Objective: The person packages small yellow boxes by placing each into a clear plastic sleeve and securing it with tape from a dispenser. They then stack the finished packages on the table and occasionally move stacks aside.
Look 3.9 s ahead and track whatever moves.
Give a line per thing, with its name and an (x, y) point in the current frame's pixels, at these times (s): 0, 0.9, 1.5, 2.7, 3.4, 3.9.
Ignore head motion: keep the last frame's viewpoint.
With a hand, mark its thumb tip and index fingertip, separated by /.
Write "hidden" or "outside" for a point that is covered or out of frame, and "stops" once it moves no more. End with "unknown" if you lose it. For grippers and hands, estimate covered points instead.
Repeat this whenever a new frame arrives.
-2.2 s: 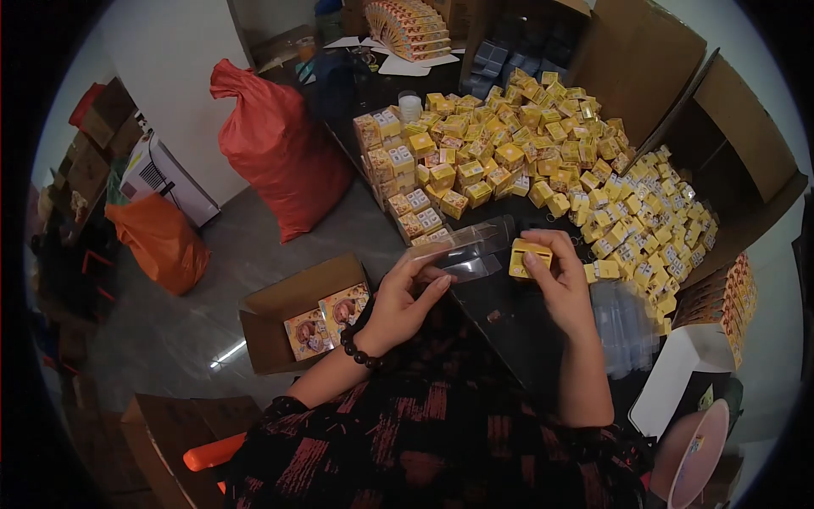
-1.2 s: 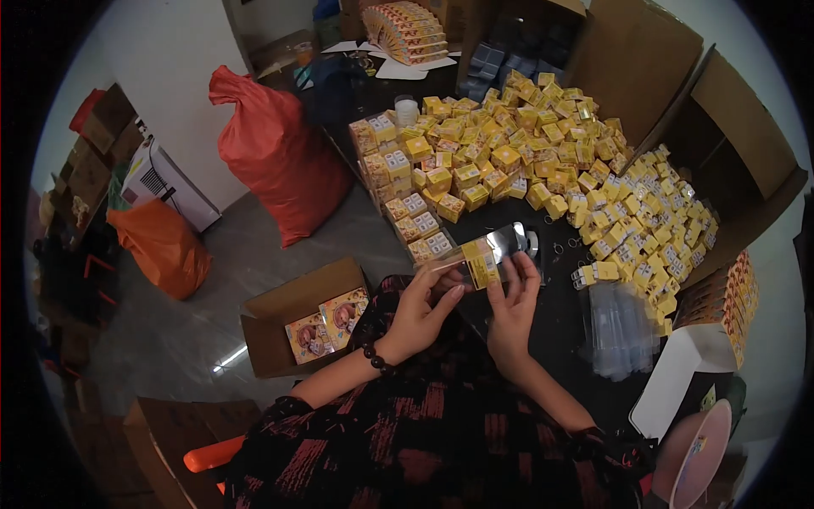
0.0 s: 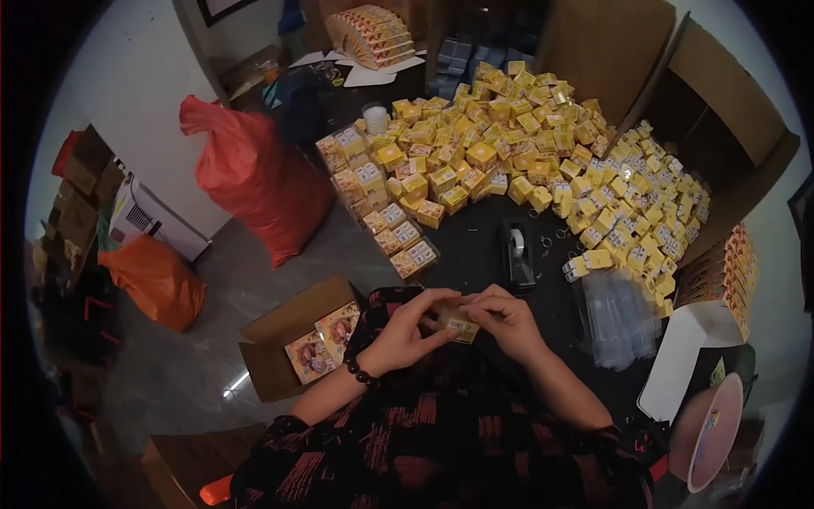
clear plastic sleeve: (454, 319) (446, 294) (466, 319) (464, 345) (498, 305) (502, 300)
small yellow printed box: (460, 328) (439, 303) (447, 337) (462, 361) (489, 316) (494, 313)
yellow toy with white buttons: hidden (523, 249) (463, 330) (468, 331) (504, 301) (504, 296)
left hand: (454, 333)/(454, 296) (454, 329)/(448, 280) (471, 358)/(474, 295) (481, 355)/(486, 312) (507, 290)/(516, 280) (506, 301)/(512, 277)
right hand: (474, 313)/(467, 308) (539, 255)/(538, 233) (482, 342)/(477, 329) (484, 325)/(481, 319) (533, 274)/(529, 275) (538, 299)/(534, 301)

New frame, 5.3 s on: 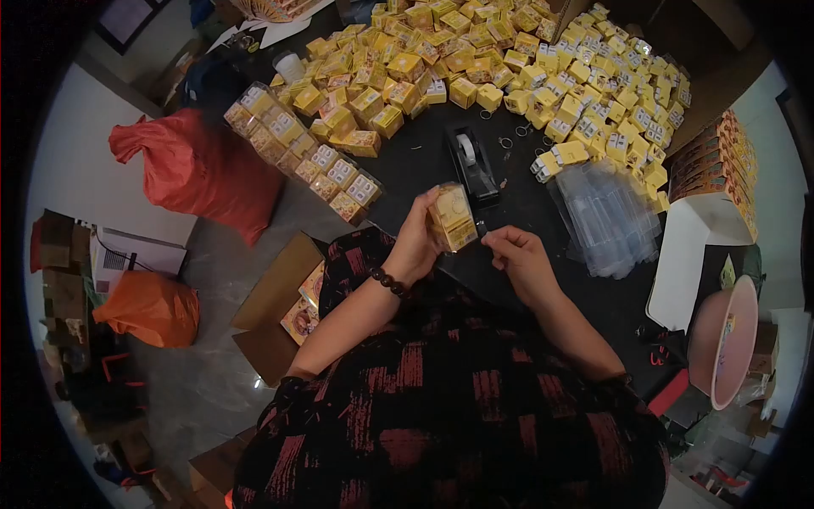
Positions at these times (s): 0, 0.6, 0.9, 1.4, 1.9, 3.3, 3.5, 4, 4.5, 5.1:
clear plastic sleeve: (453, 218) (376, 186) (251, 108) (244, 106) stops
small yellow printed box: (459, 232) (378, 207) (311, 163) (235, 114) stops
yellow toy with white buttons: (449, 205) (375, 168) (259, 100) (252, 99) stops
clear plastic sleeve: hidden hidden hidden (580, 192) (410, 220) (384, 239) (364, 207) (402, 217) (406, 238) (411, 265)
small yellow printed box: hidden hidden hidden hidden hidden (458, 44) (424, 191) (405, 221) (413, 260) (413, 271)
left hand: (434, 191)/(460, 193) (349, 177)/(356, 151) (273, 119)/(256, 99) (426, 239)/(423, 202) (412, 246)/(392, 207) (363, 257)/(371, 229) (355, 241)/(353, 204) (391, 264)/(385, 223) (401, 280)/(397, 243) (405, 281)/(389, 238)
right hand: (491, 234)/(487, 239) (475, 240)/(484, 243) (634, 192)/(647, 190) (572, 205)/(571, 204) (440, 252)/(440, 236) (458, 43)/(462, 28) (433, 203)/(429, 168) (442, 225)/(445, 197) (427, 269)/(419, 236) (422, 257)/(413, 249)

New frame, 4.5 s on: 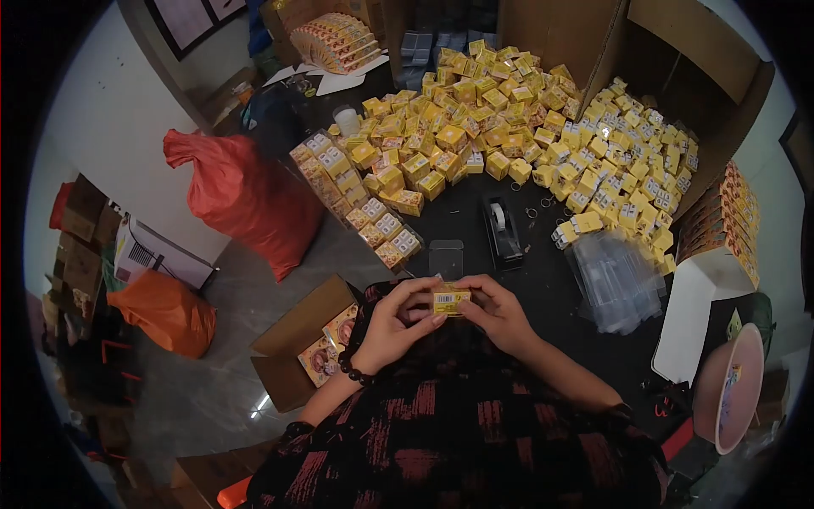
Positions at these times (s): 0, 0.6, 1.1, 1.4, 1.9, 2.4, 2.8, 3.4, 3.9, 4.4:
clear plastic sleeve: (446, 282) (447, 306) (442, 314) (409, 356) (445, 278) (441, 293) (449, 301) (453, 336) (465, 333) (480, 320)
small yellow printed box: (450, 302) (448, 312) (439, 299) (391, 356) (426, 293) (430, 317) (440, 323) (454, 354) (458, 351) (475, 336)
yellow toy with white buttons: hidden hidden hidden (607, 191) (490, 277) (442, 303) (449, 309) (453, 330) (468, 326) (481, 314)
left hand: (439, 316)/(439, 286) (440, 319)/(432, 282) (435, 311)/(433, 288) (394, 364)/(414, 333) (436, 302)/(427, 259) (455, 331)/(446, 274) (462, 345)/(462, 285) (436, 309)/(467, 311) (468, 346)/(477, 306) (477, 289)/(492, 286)
right hand: (460, 311)/(456, 283) (456, 301)/(449, 294) (497, 269)/(489, 247) (601, 200)/(615, 182) (501, 274)/(517, 248) (469, 311)/(466, 297) (456, 314)/(462, 306) (455, 329)/(460, 315) (476, 313)/(472, 305) (503, 306)/(497, 294)

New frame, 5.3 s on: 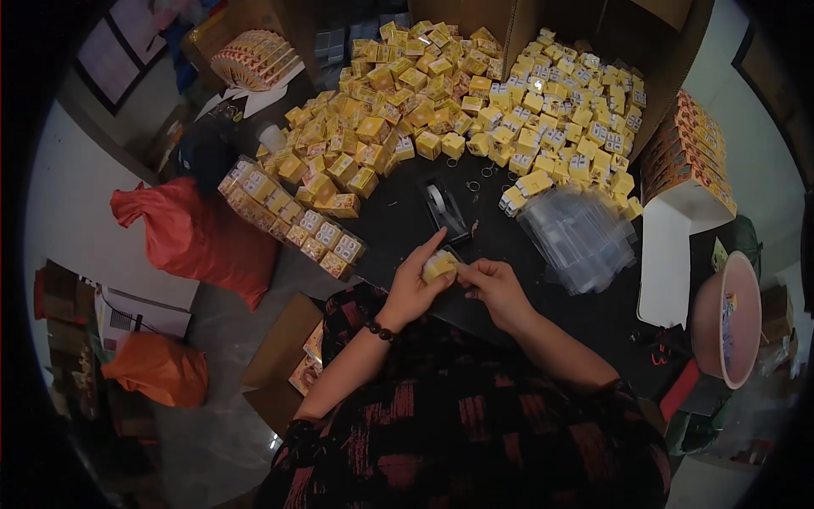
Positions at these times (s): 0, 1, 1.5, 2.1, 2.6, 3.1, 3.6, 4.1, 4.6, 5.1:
clear plastic sleeve: (440, 267) (426, 258) (392, 266) (288, 217) (293, 223) (294, 217) stops
small yellow printed box: (436, 276) (435, 270) (396, 284) (323, 250) (285, 231) (286, 225) stops
yellow toy with white buttons: (440, 263) (420, 246) (390, 253) (333, 228) (301, 213) (302, 207) stops
clear plastic sleeve: hidden hidden hidden hidden hidden hidden hidden hidden (603, 223) (427, 300)
left hand: (446, 275)/(442, 232) (402, 233)/(432, 238) (370, 250)/(383, 239) (302, 223)/(291, 203) (312, 225)/(267, 240) (312, 220)/(273, 234) (305, 221)/(259, 226) (301, 216)/(261, 221) (313, 258)/(276, 260) (431, 299)/(413, 275)
right hand: (463, 269)/(461, 279) (467, 261)/(465, 269) (447, 295)/(451, 296) (624, 405)/(612, 431) (634, 358)/(617, 400) (683, 403)/(663, 433) (297, 494)/(284, 489) (572, 213)/(591, 201) (613, 223)/(633, 217) (456, 305)/(451, 296)

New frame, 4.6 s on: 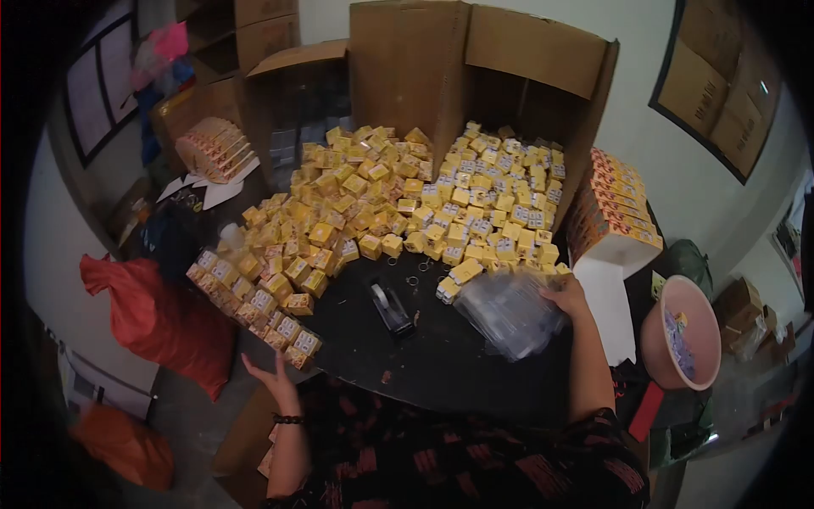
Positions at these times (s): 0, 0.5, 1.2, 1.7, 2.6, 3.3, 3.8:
clear plastic sleeve: (534, 293) (380, 380) (357, 399) (283, 359) (337, 381) (341, 388) (350, 393)
small yellow printed box: hidden hidden hidden (291, 275) (355, 370) (346, 398) (352, 396)
left hand: (276, 350)/(242, 351) (384, 379)/(366, 361) (359, 423)/(363, 420) (287, 393)/(271, 363) (340, 413)/(326, 380) (344, 413)/(333, 385) (351, 402)/(324, 380)
right hand: (543, 290)/(562, 280) (406, 382)/(400, 374) (371, 408)/(361, 382) (286, 293)/(291, 263) (368, 383)/(359, 351) (362, 403)/(349, 384) (358, 389)/(349, 379)

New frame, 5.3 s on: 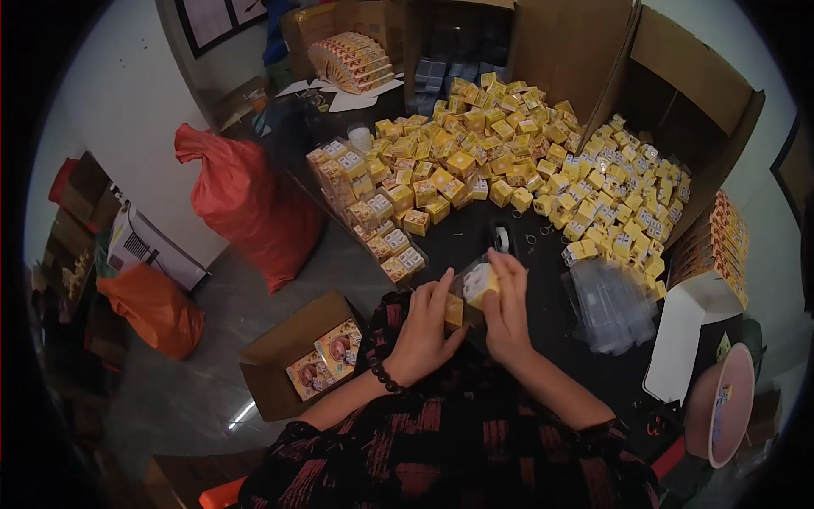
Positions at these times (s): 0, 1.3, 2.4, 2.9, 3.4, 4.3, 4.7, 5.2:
clear plastic sleeve: (458, 303) (448, 350) (487, 303) (488, 302) (485, 315) (412, 253) (430, 259) (492, 280)
small yellow printed box: (452, 310) (449, 370) (480, 317) (482, 315) (479, 331) (417, 278) (433, 284) (483, 292)
yellow toy with white buttons: (481, 284) (450, 344) (490, 299) (492, 297) (488, 306) (410, 237) (429, 242) (499, 273)
left hand: (462, 326)/(450, 270) (428, 329)/(465, 325) (495, 285)/(503, 277) (497, 291)/(502, 279) (482, 298)/(487, 293) (360, 245)/(403, 230) (383, 251)/(425, 237) (483, 264)/(503, 271)
right hand: (487, 289)/(494, 252) (452, 349)/(459, 334) (516, 275)/(513, 276) (521, 291)/(518, 294) (491, 319)/(494, 321) (440, 312)/(412, 286) (465, 312)/(446, 296) (515, 270)/(514, 273)

